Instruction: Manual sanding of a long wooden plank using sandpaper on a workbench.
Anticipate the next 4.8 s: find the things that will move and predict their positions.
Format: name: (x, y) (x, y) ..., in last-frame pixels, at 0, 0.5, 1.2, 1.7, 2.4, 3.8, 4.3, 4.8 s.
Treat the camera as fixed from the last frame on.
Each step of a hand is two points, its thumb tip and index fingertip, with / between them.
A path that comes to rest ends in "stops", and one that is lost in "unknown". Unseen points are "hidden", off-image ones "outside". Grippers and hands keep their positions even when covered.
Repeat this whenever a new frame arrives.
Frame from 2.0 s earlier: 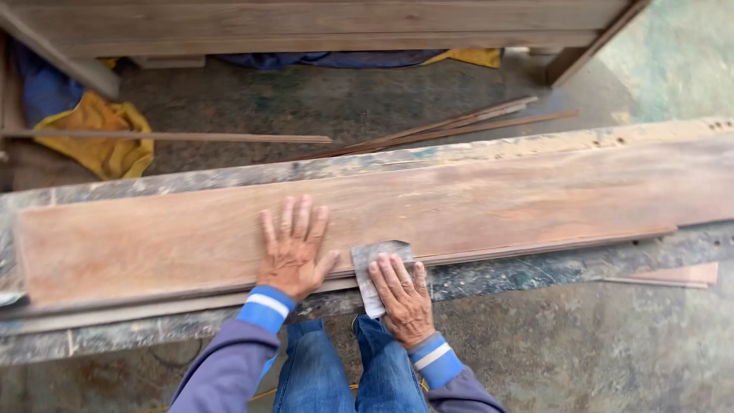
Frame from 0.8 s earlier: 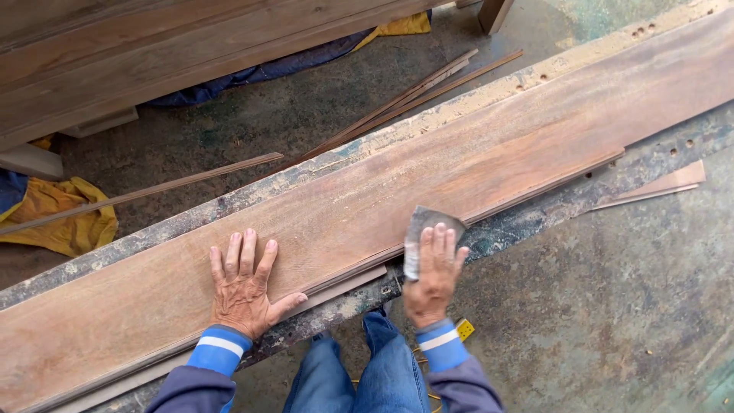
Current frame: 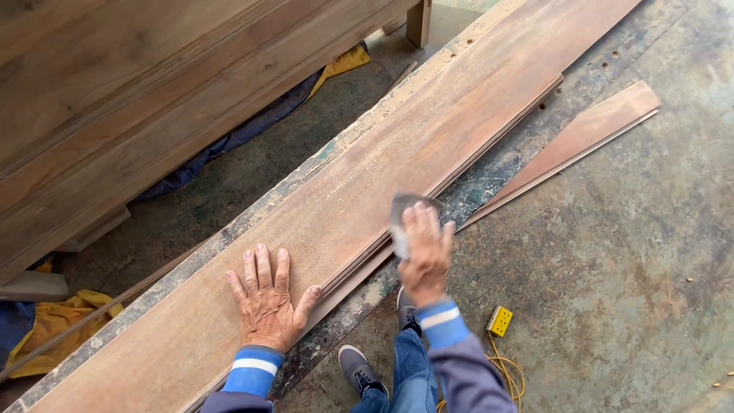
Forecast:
folded grey sandpaper: (411, 220) (439, 196) (362, 279) (432, 206) (421, 234) (371, 275) (425, 225) (443, 206)
left hand: (318, 290)/(283, 250) (307, 288)/(286, 253) (304, 287)/(285, 253) (312, 289)/(290, 259) (312, 294)/(288, 265) (305, 295)/(285, 265) (305, 292)/(287, 261) (303, 290)/(285, 257)
right hand: (399, 233)/(405, 211) (417, 220)/(426, 200) (369, 289)/(359, 273) (439, 212)/(433, 207) (425, 228)/(404, 223) (378, 266)/(362, 261) (428, 214)/(415, 211) (445, 197)/(434, 191)

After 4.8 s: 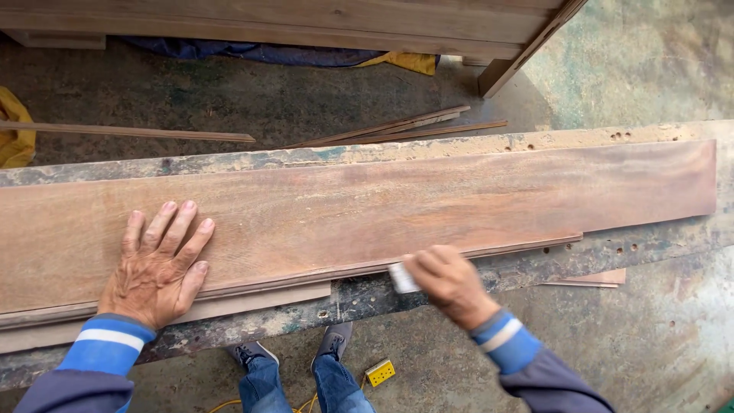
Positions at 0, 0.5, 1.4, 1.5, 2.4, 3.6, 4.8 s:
folded grey sandpaper: (406, 276) (394, 274) (416, 268) (378, 274) (295, 294) (100, 312) (376, 299)
left hand: (208, 267)/(211, 222) (204, 265)/(208, 220) (210, 262)/(213, 219) (210, 260)/(213, 217) (84, 290)/(77, 240) (54, 278)/(49, 231) (205, 314)/(219, 239)
right hand: (415, 269)/(407, 256) (402, 271)/(395, 257) (422, 262)/(413, 249) (396, 269)/(386, 255) (310, 294)/(291, 276) (129, 310)/(105, 297) (386, 288)/(399, 289)

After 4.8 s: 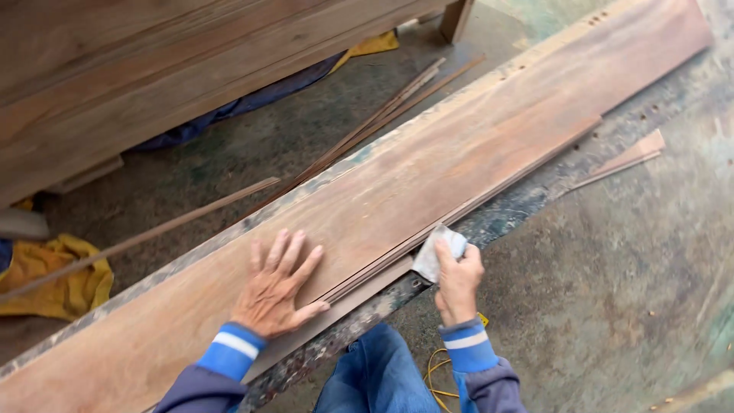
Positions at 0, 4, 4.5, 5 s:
folded grey sandpaper: (438, 252) (555, 165) (535, 180) (509, 202)
right hand: (442, 240)/(451, 238) (565, 156)/(565, 164) (549, 169)/(546, 178) (520, 191)/(517, 202)

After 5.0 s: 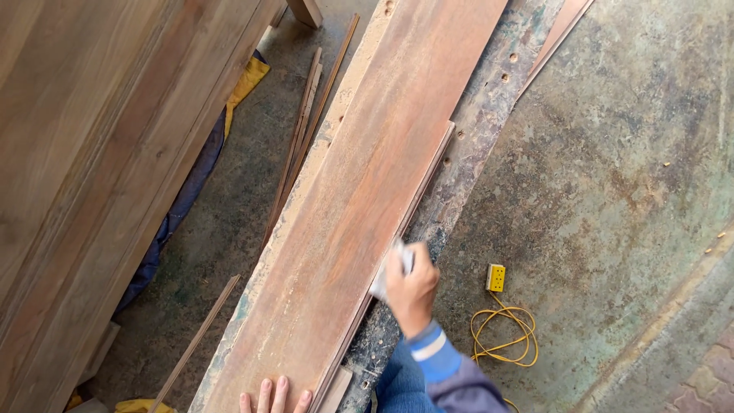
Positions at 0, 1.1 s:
folded grey sandpaper: (391, 270) (359, 339)
left hand: (306, 401)/(304, 392) outside
right hand: (396, 249)/(401, 261) (364, 315)/(367, 327)

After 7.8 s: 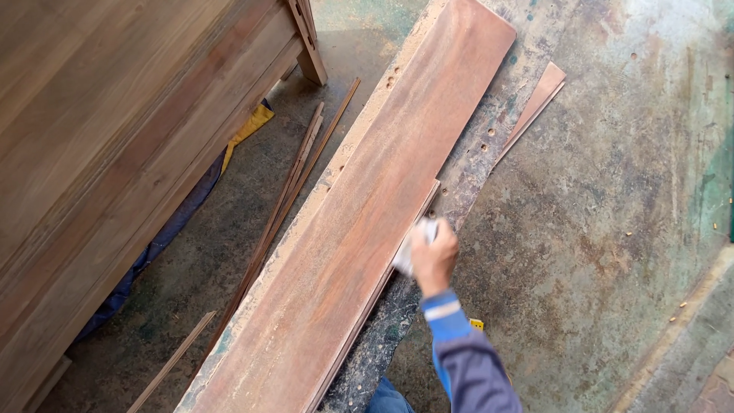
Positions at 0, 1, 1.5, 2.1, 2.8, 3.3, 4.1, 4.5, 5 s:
folded grey sandpaper: (413, 247) (431, 211) (409, 266) (399, 283) (350, 362) (331, 406) (377, 320) (397, 291) (420, 249)
right hand: (422, 225)/(424, 233) (436, 195)/(440, 200) (417, 240)/(421, 250) (405, 267)/(405, 276) (357, 341)/(359, 350) (338, 377)/(343, 382) (383, 305)/(385, 310) (400, 278)/(403, 284) (422, 234)/(428, 242)

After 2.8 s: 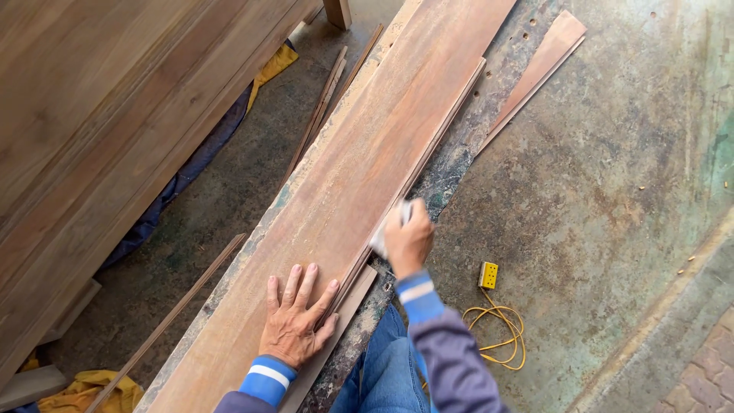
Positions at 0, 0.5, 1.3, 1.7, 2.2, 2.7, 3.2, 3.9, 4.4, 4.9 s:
folded grey sandpaper: (390, 228) (373, 261) (417, 192) (438, 166) (462, 125) (442, 147) (398, 208) (367, 268) (383, 234) (387, 234)
left hand: (334, 316)/(335, 281) (335, 316)/(336, 279) (340, 312)/(341, 277) (339, 313)/(339, 279) (337, 306)/(334, 284) (343, 295)/(343, 261) (337, 305)/(329, 264) (339, 317)/(332, 276) (342, 317)/(332, 274) (341, 313)/(334, 270)
right hand: (398, 209)/(400, 217) (381, 235)/(384, 242) (424, 177)/(425, 184) (442, 154)/(444, 161) (466, 111)/(470, 120) (439, 134)/(450, 146) (396, 193)/(407, 203) (367, 250)/(377, 257) (377, 230)/(385, 236) (387, 221)/(393, 224)

